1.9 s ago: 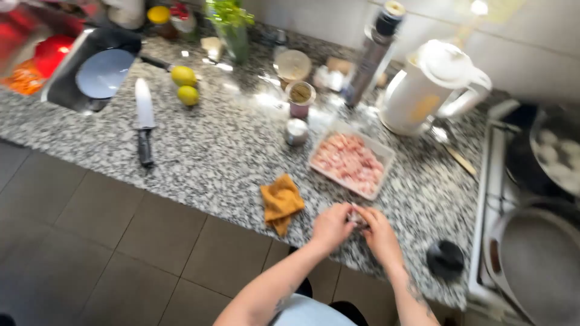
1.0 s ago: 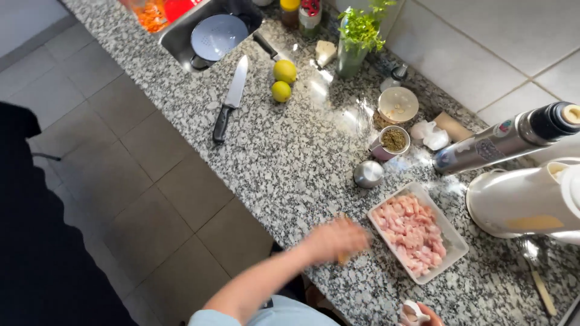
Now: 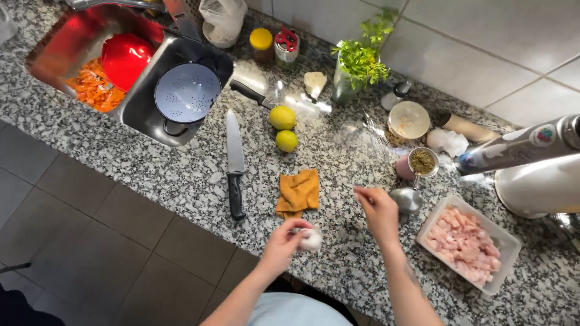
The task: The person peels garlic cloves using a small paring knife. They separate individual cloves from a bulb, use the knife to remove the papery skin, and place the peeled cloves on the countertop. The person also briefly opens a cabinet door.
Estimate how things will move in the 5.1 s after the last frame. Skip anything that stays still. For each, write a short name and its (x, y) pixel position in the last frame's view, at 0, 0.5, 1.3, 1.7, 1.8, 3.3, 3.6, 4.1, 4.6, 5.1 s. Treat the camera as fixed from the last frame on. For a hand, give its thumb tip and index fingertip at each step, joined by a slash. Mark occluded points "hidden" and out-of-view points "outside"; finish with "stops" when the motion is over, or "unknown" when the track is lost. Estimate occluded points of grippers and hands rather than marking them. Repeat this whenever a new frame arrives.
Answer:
garlic bulb: (310, 239) (225, 248) (43, 184) (48, 144) (27, 130) outside outside outside outside hidden
paring knife with cream handle: hidden hidden hidden hidden hidden outside outside outside outside (35, 116)
left hand: (309, 235)/(313, 229) (216, 241)/(222, 238) (35, 179)/(46, 171) (37, 139)/(54, 136) (17, 124)/(33, 121) outside outside outside outside outside
right hand: (356, 200)/(354, 190) (335, 159)/(336, 157) (124, 90)/(121, 90) (132, 52)/(130, 35) (133, 8)/outside outside outside unknown

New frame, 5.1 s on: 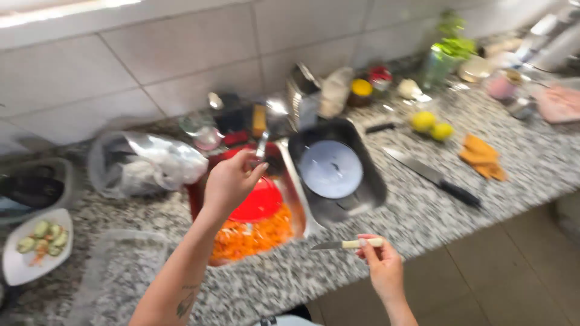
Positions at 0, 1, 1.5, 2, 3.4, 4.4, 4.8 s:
garlic bulb: hidden hidden hidden (328, 203) outside outside outside
paring knife with cream handle: (348, 245) (305, 228) (286, 221) (361, 230) outside outside outside
chrome faucet handle: (276, 108) (270, 109) (270, 113) (292, 110) hidden hidden hidden
left hand: (264, 166)/(255, 160) (275, 116)/(275, 106) (282, 128)/(274, 119) (321, 202)/(321, 193) outside outside outside
right hand: (364, 242)/(360, 238) (250, 181)/(255, 179) (292, 226)/(289, 221) (368, 237)/(368, 238) outside outside outside

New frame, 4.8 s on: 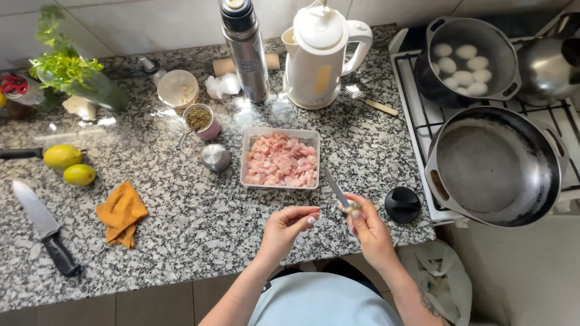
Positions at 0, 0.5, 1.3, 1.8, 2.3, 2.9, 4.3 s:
paring knife with cream handle: (342, 198) (355, 216) (358, 205) (357, 196) (358, 194) (365, 196) (359, 186)
garlic clove: (313, 217) (349, 228) (358, 217) (356, 208) (356, 207) (342, 193) (359, 195)
left hand: (319, 218)/(318, 207) (352, 230)/(356, 223) (359, 216)/(360, 213) (356, 208)/(360, 198) (354, 208)/(354, 204) (344, 198)/(344, 187) (356, 195)/(357, 190)
right hand: (358, 212)/(350, 198) (359, 230)/(364, 234) (365, 218)/(371, 229) (363, 209)/(366, 208) (364, 205)/(364, 212) (368, 207)/(368, 213) (366, 199)/(366, 207)

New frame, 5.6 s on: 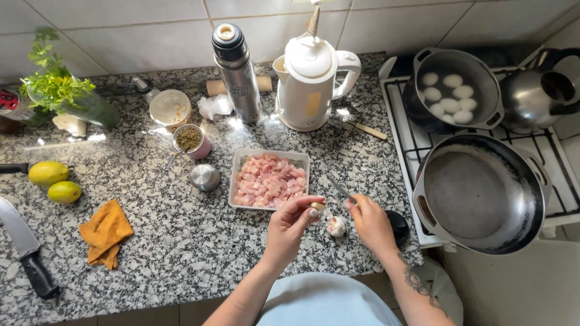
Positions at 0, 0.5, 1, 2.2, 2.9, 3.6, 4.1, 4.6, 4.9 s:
paring knife with cream handle: (346, 194) (335, 213) (337, 212) (334, 215) (333, 221) (338, 215) stops
garlic clove: (317, 207) (329, 219) (330, 218) (332, 223) (331, 234) (329, 220) stops
left hand: (316, 211)/(321, 200) (328, 220)/(333, 212) (328, 219)/(329, 214) (338, 227)/(333, 217) (336, 231)/(331, 222) (327, 225)/(328, 213) (330, 227)/(330, 215) (331, 224)/(328, 217) (332, 224)/(323, 220)
right hand: (348, 206)/(349, 202) (338, 227)/(349, 227) (341, 226)/(351, 227) (343, 224)/(354, 233) (339, 230)/(347, 241) (341, 230)/(345, 234) (341, 228)/(350, 234) stops

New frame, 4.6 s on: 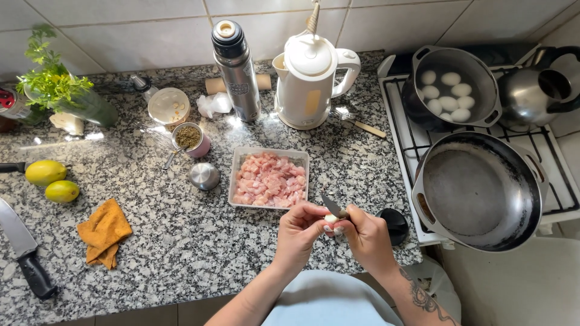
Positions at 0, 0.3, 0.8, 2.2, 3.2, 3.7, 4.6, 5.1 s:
paring knife with cream handle: (337, 210) (334, 212) (334, 213) (354, 213) (345, 218) (349, 220) (346, 189) (342, 184)
garlic clove: (331, 218) (328, 218) (329, 221) (338, 242) (341, 231) (352, 227) (315, 239) (316, 231)
left hand: (331, 221)/(328, 214) (332, 221)/(324, 216) (327, 220)/(328, 217) (338, 242)/(341, 238) (347, 231)/(345, 224) (354, 227)/(353, 228) (317, 241)/(313, 241) (323, 229)/(321, 224)
right hand: (341, 225)/(351, 229) (340, 224)/(352, 234) (340, 226)/(345, 234) (358, 221)/(366, 235) (346, 230)/(356, 232) (354, 226)/(363, 234) (343, 187)/(351, 199) (348, 193)/(343, 187)

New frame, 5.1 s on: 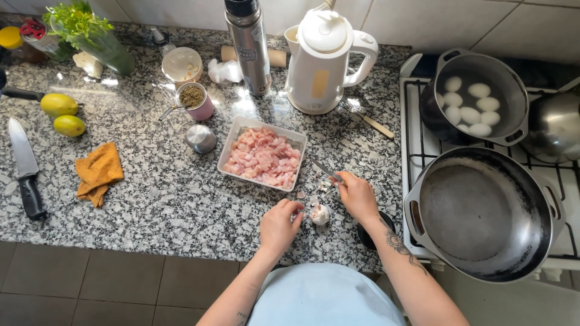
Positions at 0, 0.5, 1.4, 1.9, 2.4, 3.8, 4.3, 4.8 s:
garlic bulb: (319, 215) (320, 214) (327, 217) (334, 216) (331, 217) (344, 222) (341, 224) (342, 229)
paring knife with cream handle: (333, 175) (337, 182) (330, 204) (351, 213) (348, 215) (355, 220) stops
left hand: (302, 215)/(302, 210) (310, 216)/(325, 207) (321, 219)/(318, 210) (325, 208)/(330, 208) (334, 231)/(324, 207) (333, 225)/(336, 216) (335, 232)/(332, 222) (335, 228)/(333, 226)
right hand: (337, 185)/(333, 179) (345, 192)/(341, 181) (326, 223)/(333, 218) (338, 210)/(336, 206) (336, 209)/(330, 205) (343, 223)/(338, 202) (344, 218)/(332, 204) (343, 220)/(330, 205)

